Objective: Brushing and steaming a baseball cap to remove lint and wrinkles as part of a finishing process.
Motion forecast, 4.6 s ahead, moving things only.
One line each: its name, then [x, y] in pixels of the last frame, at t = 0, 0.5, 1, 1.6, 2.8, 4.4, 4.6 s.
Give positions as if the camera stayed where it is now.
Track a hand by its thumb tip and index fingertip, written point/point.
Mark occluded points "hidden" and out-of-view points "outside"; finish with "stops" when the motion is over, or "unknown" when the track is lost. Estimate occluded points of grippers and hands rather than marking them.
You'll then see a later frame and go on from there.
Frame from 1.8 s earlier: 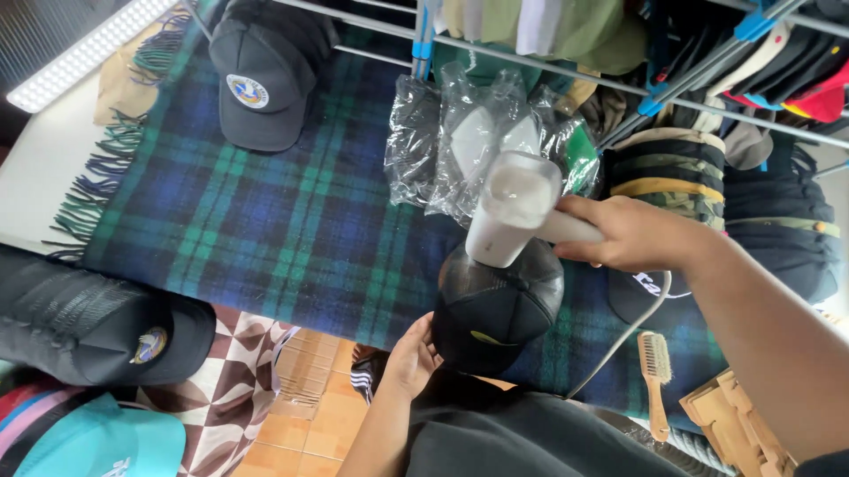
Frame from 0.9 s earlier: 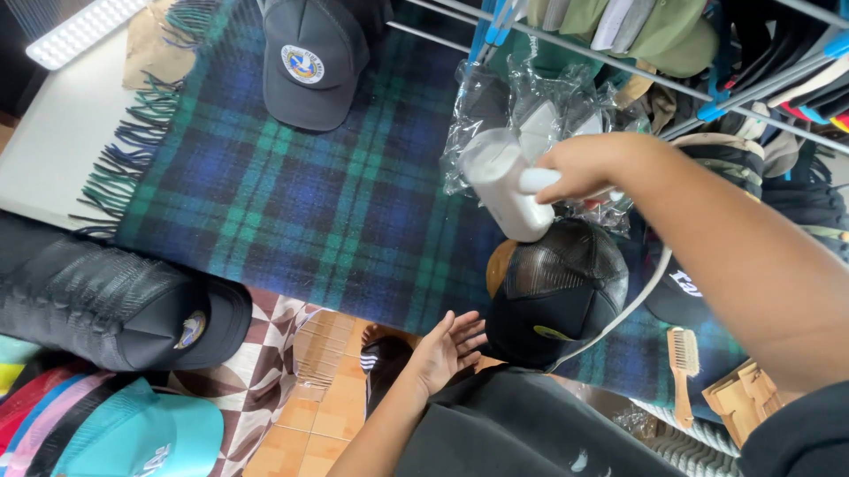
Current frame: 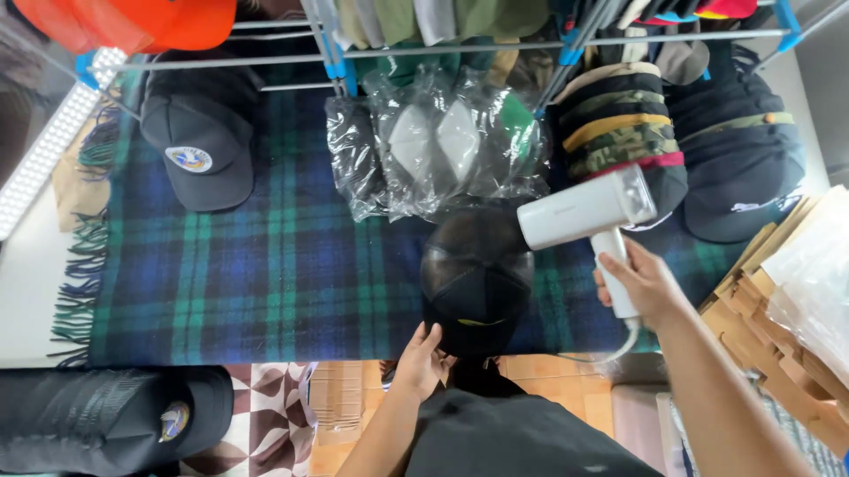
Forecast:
white handheld steamer: [594, 219] [570, 254] stops
wooden brush: [655, 307] [655, 307] [655, 297] [616, 256] [486, 200] [438, 330] [572, 393]
left hand: [439, 325]/[432, 314] [437, 325]/[433, 322] [438, 325]/[438, 316] [432, 317]/[431, 319] [422, 337]/[430, 324] [403, 280]/[436, 306] [409, 286]/[446, 308]
right hand: [601, 257]/[597, 250] [563, 278]/[559, 285] [664, 317]/[675, 302] [636, 289]/[633, 262] [510, 200]/[499, 192] [462, 358]/[451, 347] [552, 429]/[562, 411]

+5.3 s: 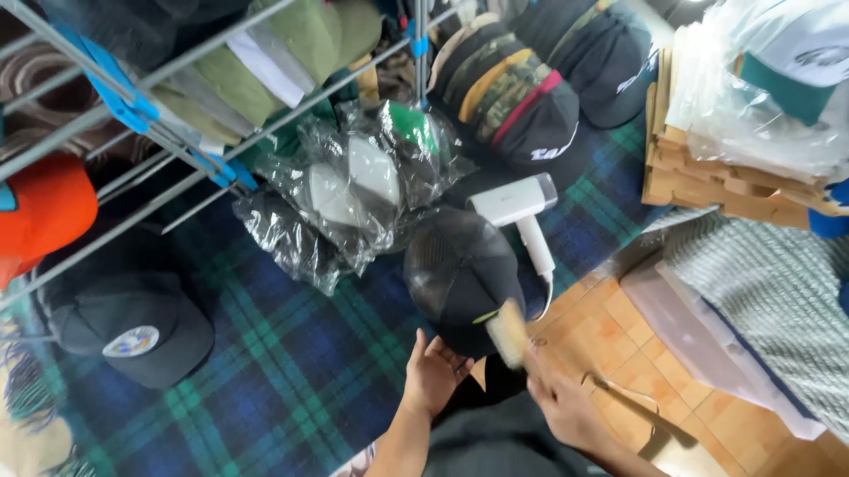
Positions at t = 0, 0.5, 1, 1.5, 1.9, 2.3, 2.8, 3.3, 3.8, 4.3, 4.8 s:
wooden brush: [515, 342] [599, 269] [596, 211] stops
black mesh cap with yellow-rimmed patch: [464, 278] [464, 278] [464, 278] [472, 276] [494, 276] [609, 295] [510, 305] [491, 299] [492, 300] [518, 298] [550, 258]
left hand: [419, 327]/[453, 329] [412, 330]/[430, 334] [423, 319]/[408, 303] [439, 307]/[408, 288] [461, 311]/[431, 284] [564, 352]/[555, 348] [465, 328]/[466, 324] [434, 315]/[432, 311] [467, 293]/[424, 313] [457, 325]/[446, 313] [479, 288]/[488, 264]
right hand: [530, 381]/[525, 346] [608, 296]/[606, 301] [559, 236]/[545, 223] [517, 250]/[498, 217] [527, 223]/[507, 211] [603, 217]/[590, 221] [514, 236]/[504, 233] [512, 236]/[506, 234] [510, 241]/[506, 249] [531, 229]/[530, 243] [555, 190]/[535, 217]

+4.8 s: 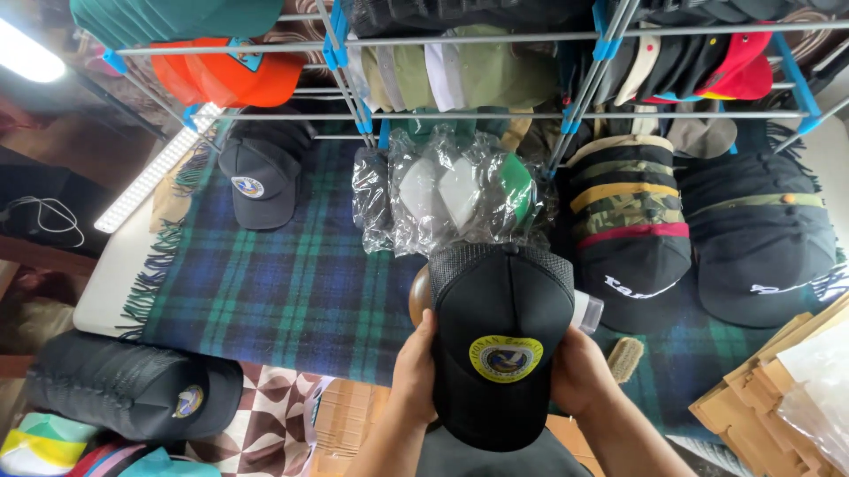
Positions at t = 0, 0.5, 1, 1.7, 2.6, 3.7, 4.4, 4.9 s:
black mesh cap with yellow-rimmed patch: [497, 342] [418, 310] [282, 300] [239, 224] [257, 192] stops
black mesh cap with dark gold patch: [194, 395] [194, 395] [194, 395] [194, 395] [194, 395] [183, 402] [301, 371] [509, 366]
left hand: [424, 313]/[455, 309] [331, 313]/[370, 296] [207, 301]/[240, 290] [192, 252]/[208, 244] [240, 232]/[234, 232] [185, 424]/[181, 432] [271, 401]/[274, 380] [444, 364]/[443, 361]
right hand: [566, 304]/[533, 312] [482, 325]/[472, 317] [313, 229]/[326, 219] [252, 177]/[249, 180] [252, 152]/[252, 149] [167, 375]/[143, 374] [345, 383]/[360, 379] [529, 344]/[516, 323]

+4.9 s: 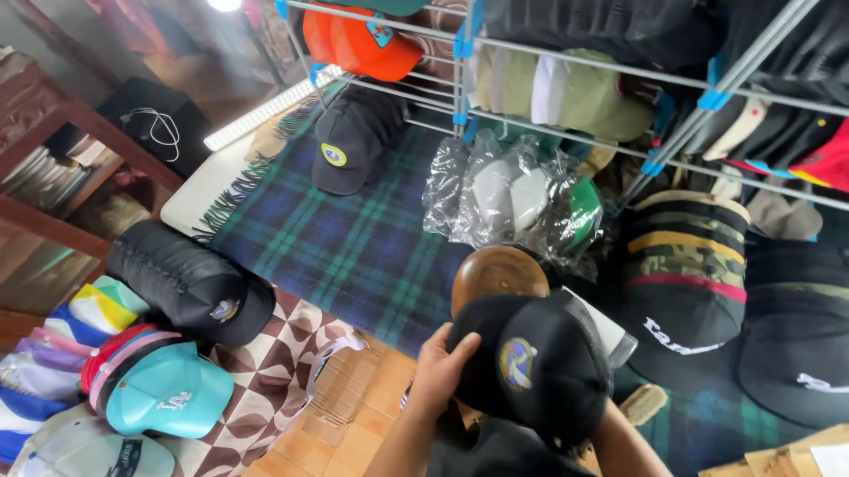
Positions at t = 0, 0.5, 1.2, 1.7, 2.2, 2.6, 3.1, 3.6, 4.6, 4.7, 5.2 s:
wooden brush: [642, 405] [642, 405] [642, 405] [721, 373] [608, 352] [344, 101] [469, 191] [456, 196] [298, 129] [329, 123] [496, 216]
black mesh cap with dark gold patch: [528, 363] [482, 297] [492, 315] [493, 309] [497, 319] [507, 335] [513, 332] [509, 326] [505, 342] [513, 334] [498, 322]
left hand: [473, 334]/[472, 334] [429, 308]/[413, 307] [472, 382]/[449, 367] [486, 351]/[447, 292] [459, 337]/[446, 295] [458, 336]/[455, 325] [454, 337]/[444, 333] [447, 328]/[437, 328] [444, 331]/[441, 337] [445, 332]/[441, 337] [451, 331]/[450, 330]
right hand: [553, 349]/[545, 329] [537, 263]/[539, 249] [589, 397]/[575, 388] [603, 410]/[633, 423] [644, 462]/[654, 453] [497, 298]/[492, 285] [588, 300]/[594, 310] [580, 311]/[576, 304] [462, 262]/[474, 267] [486, 238]/[496, 244] [550, 374]/[552, 369]

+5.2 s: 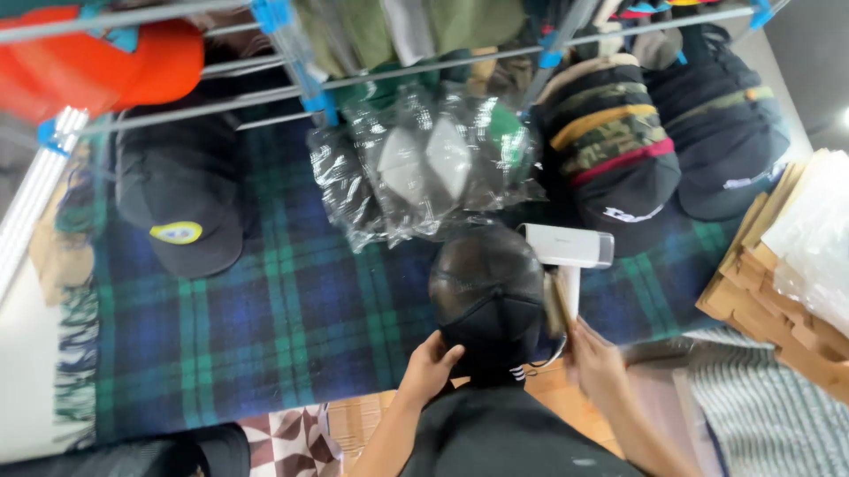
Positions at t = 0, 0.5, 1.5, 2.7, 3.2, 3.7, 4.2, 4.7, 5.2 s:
wooden brush: [558, 309] [541, 221] [540, 228] [462, 291] [459, 259] [456, 227] [569, 330] [531, 229] [586, 291]
black mesh cap with dark gold patch: [487, 294] [463, 295] [463, 292] [489, 297] [495, 274] [491, 296] [478, 296] [461, 294] [463, 293]
left hand: [463, 345]/[459, 341] [484, 350]/[447, 326] [480, 349]/[443, 321] [481, 349]/[448, 332] [478, 353]/[456, 338] [474, 355]/[455, 343] [472, 354]/[454, 333] [468, 353]/[445, 339] [469, 355]/[452, 354]
right hand: [576, 325]/[569, 314] [545, 244]/[531, 227] [543, 254]/[535, 234] [514, 301]/[486, 297] [436, 340]/[453, 338] [479, 220]/[468, 211] [576, 364]/[571, 334] [536, 247]/[526, 227] [587, 328]/[581, 296]

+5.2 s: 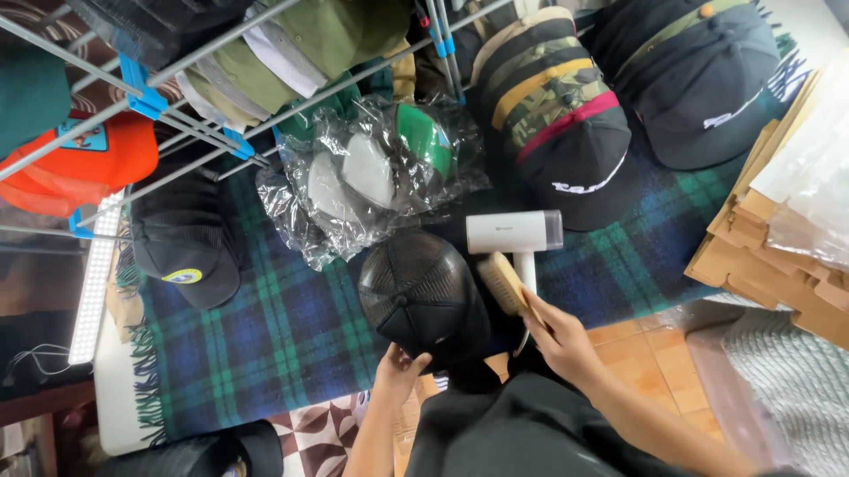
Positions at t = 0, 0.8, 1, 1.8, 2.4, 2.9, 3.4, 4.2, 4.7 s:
wooden brush: [508, 288] [492, 333] [403, 331] [451, 306] [490, 293] [542, 421] [488, 254] [476, 250] [426, 304]
black mesh cap with dark gold patch: [422, 297] [427, 294] [435, 297] [433, 294] [430, 290] [432, 297] [435, 299] [429, 304] [426, 317]
left hand: [428, 357]/[414, 357] [403, 344]/[407, 334] [412, 342]/[408, 343] [405, 344]/[408, 344] [405, 342]/[407, 344] [418, 345]/[419, 347] [449, 325]/[456, 331] [423, 286]/[427, 251] [387, 295]/[404, 250]
right hand: [528, 322]/[522, 289] [498, 382]/[500, 355] [422, 364]/[417, 358] [449, 350]/[455, 324] [480, 332]/[493, 309] [544, 457]/[547, 428] [500, 299]/[505, 265] [482, 282]/[487, 258] [431, 346]/[431, 328]

